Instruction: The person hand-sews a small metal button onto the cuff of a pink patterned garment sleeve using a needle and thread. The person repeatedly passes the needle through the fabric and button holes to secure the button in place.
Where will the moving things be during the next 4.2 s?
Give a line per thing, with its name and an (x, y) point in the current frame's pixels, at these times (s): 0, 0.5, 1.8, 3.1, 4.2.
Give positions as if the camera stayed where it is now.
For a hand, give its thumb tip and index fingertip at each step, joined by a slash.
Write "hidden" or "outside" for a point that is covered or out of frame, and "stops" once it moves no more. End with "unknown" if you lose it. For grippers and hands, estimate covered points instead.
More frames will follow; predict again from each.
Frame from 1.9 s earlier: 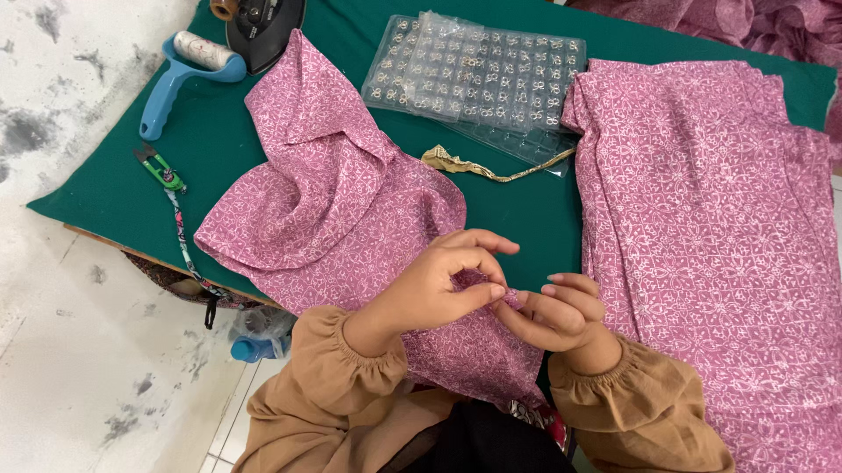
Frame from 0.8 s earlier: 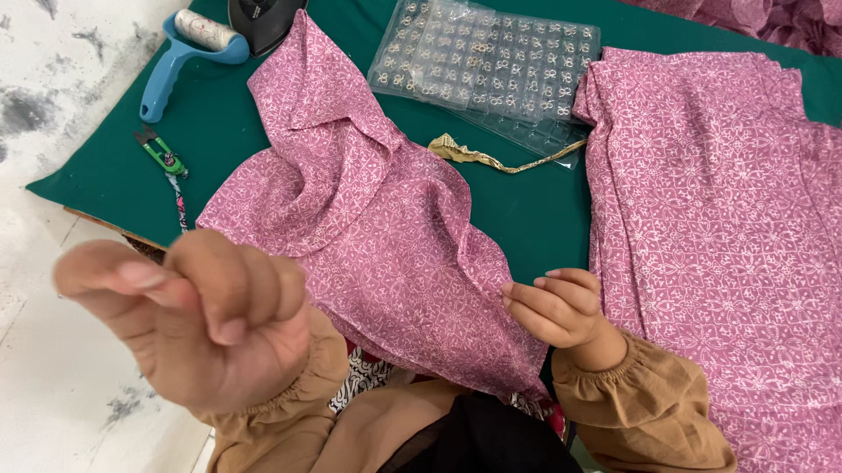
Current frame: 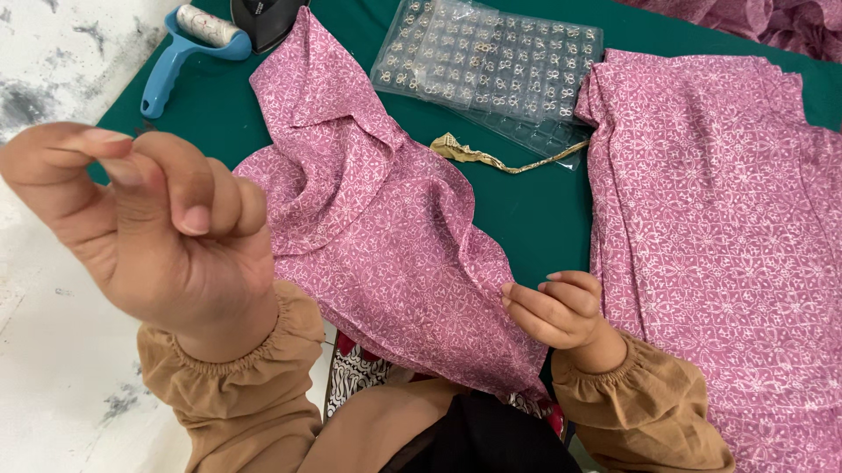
pink patterned garment: (371, 217) (370, 216) (362, 200) stops
sewing needle with thread: (132, 142) hidden (513, 237) (518, 224) (516, 225)
left hand: (117, 163)/(124, 170) (209, 95)/(213, 97) (505, 242)/(501, 240) (493, 216)/(506, 211) (491, 220)/(510, 217)
right hand: (503, 294)/(506, 303) (512, 261)/(520, 261) (524, 271)/(526, 259) (530, 268)/(534, 260) (530, 264)/(535, 256)

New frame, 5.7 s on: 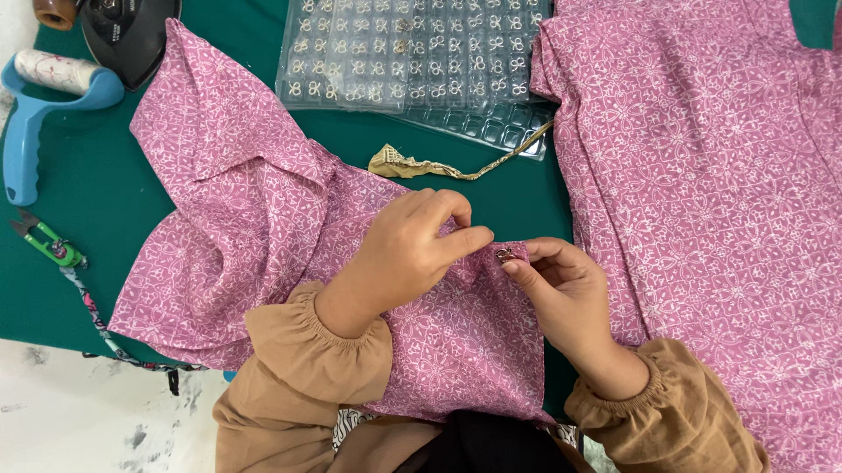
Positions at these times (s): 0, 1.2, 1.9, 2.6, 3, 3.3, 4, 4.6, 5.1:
small metal bow-shaped button: (505, 254) hidden hidden hidden hidden hidden (502, 223) (510, 255) (508, 263)
sewing needle with thread: (496, 242) (505, 268) (503, 264) (590, 213) (632, 188) (701, 174) hidden hidden (653, 198)
left hand: (462, 244)/(482, 238) (486, 281)/(499, 275) (493, 271)/(489, 259) (496, 237)/(479, 229) (491, 224)/(482, 218) (493, 220)/(483, 214) (493, 220)/(490, 219) (497, 237)/(506, 223) (497, 244)/(505, 227)
right hand: (512, 266)/(513, 254) (520, 261)/(525, 253) (511, 264)/(511, 250) (536, 237)/(525, 223) (650, 171)/(667, 164) (726, 148)/(722, 142) (716, 153)/(748, 143) (512, 273)/(521, 248) (511, 275)/(508, 267)

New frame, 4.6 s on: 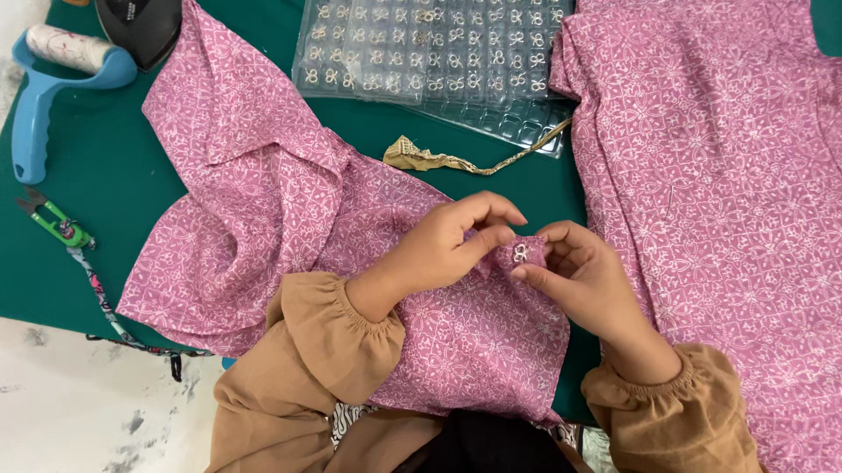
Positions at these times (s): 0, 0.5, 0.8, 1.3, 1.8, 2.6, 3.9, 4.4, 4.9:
small metal bow-shaped button: (520, 252) (516, 261) (512, 265) (510, 269) (512, 264) (508, 261) (513, 262) stops
left hand: (508, 234)/(518, 220) (509, 240)/(517, 224) (506, 244)/(514, 228) (515, 257)/(504, 256) (513, 256)/(496, 255) (509, 251)/(497, 250) (512, 261)/(499, 250) stops
right hand: (520, 271)/(529, 246) (519, 273)/(516, 265) (516, 276)/(511, 272) (512, 279)/(510, 278) (512, 289)/(511, 281) (524, 271)/(511, 268) (528, 281)/(512, 264) (519, 275)/(508, 271) (522, 272)/(509, 265)

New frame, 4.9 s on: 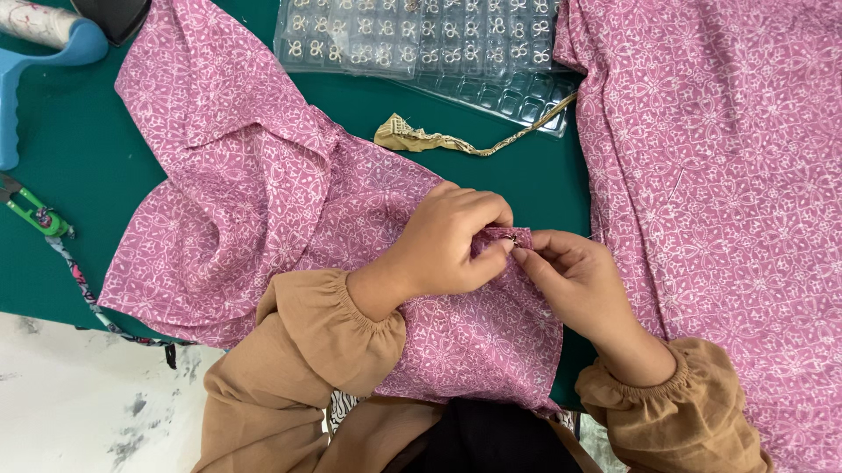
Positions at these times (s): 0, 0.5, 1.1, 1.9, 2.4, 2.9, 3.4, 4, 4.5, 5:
left hand: (505, 248)/(497, 234) (511, 238)/(503, 234) (519, 227)/(509, 226) (515, 246)/(508, 230) (524, 232)/(513, 227) (520, 240)/(511, 227) (520, 233)/(503, 224) (513, 244)/(504, 226) (513, 243)/(507, 225) (511, 246)/(500, 235)
right hand: (521, 256)/(508, 248) (515, 262)/(504, 253) (515, 253)/(507, 255) (521, 250)/(512, 255) (518, 253)/(509, 250) (523, 251)/(511, 248) (538, 259)/(514, 236) (525, 249)/(510, 244) (524, 252)/(527, 231) (526, 254)/(515, 246)

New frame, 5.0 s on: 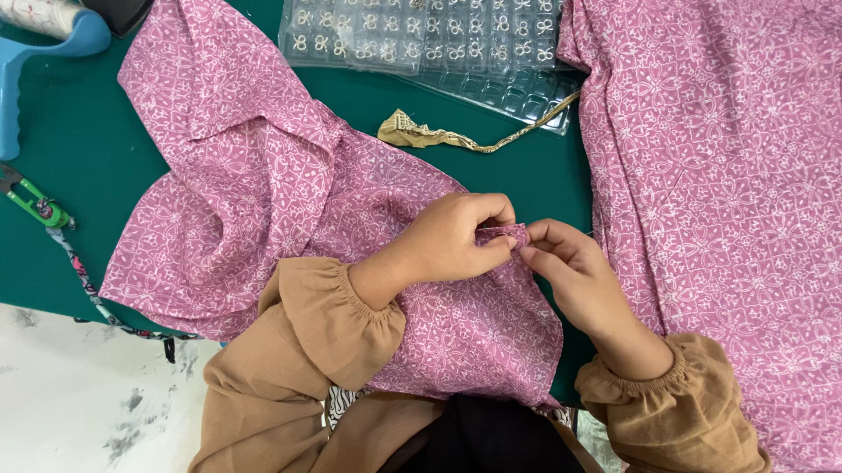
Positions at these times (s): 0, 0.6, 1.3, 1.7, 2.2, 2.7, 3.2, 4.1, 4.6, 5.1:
sewing needle with thread: (682, 179) (682, 179) (682, 179) (682, 179) (682, 179) (682, 179) (682, 179) (682, 179) (665, 188) (524, 223)
left hand: (512, 244)/(502, 233) (514, 239)/(504, 236) (519, 223)/(509, 222) (512, 223)/(502, 220) (508, 225)/(496, 225) (518, 242)/(505, 226) (517, 239)/(502, 231) (505, 236)/(492, 228) (504, 229)/(488, 220) (511, 236)/(497, 230)
right hand: (527, 252)/(515, 245) (520, 253)/(511, 250) (521, 254)/(516, 252) (523, 254)/(518, 248) (527, 250)/(522, 247) (524, 250)/(516, 246) (534, 254)/(522, 245) (668, 204)/(669, 190) (658, 178)/(671, 183) (554, 219)/(546, 213)

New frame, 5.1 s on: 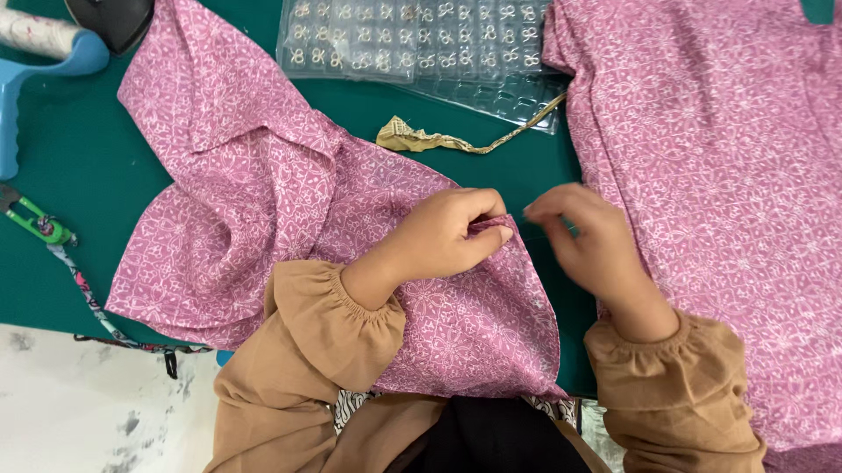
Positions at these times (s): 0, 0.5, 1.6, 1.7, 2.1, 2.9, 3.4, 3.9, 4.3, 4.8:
small metal bow-shaped button: hidden hidden hidden hidden hidden hidden (501, 241) (509, 232) (500, 224) (489, 214)
sewing needle with thread: (525, 214) (515, 224) (514, 226) (514, 225) (512, 224) (512, 227) (520, 228) (522, 234) (524, 239) (526, 246)
left hand: (507, 234)/(493, 229) (511, 245)/(493, 239) (511, 246)/(495, 242) (509, 244)/(494, 239) (505, 241)/(491, 236) (503, 244)/(490, 239) (499, 239)/(496, 218) (496, 235)/(506, 215) (507, 247)/(511, 237) (459, 217)/(463, 213)
right hand: (547, 217)/(539, 211) (527, 243)/(524, 236) (522, 247)/(517, 237) (522, 247)/(517, 233) (516, 254)/(520, 228) (515, 249)/(521, 224) (516, 246)/(528, 227) (521, 244)/(514, 226) (514, 244)/(510, 229) (502, 225)/(497, 213)

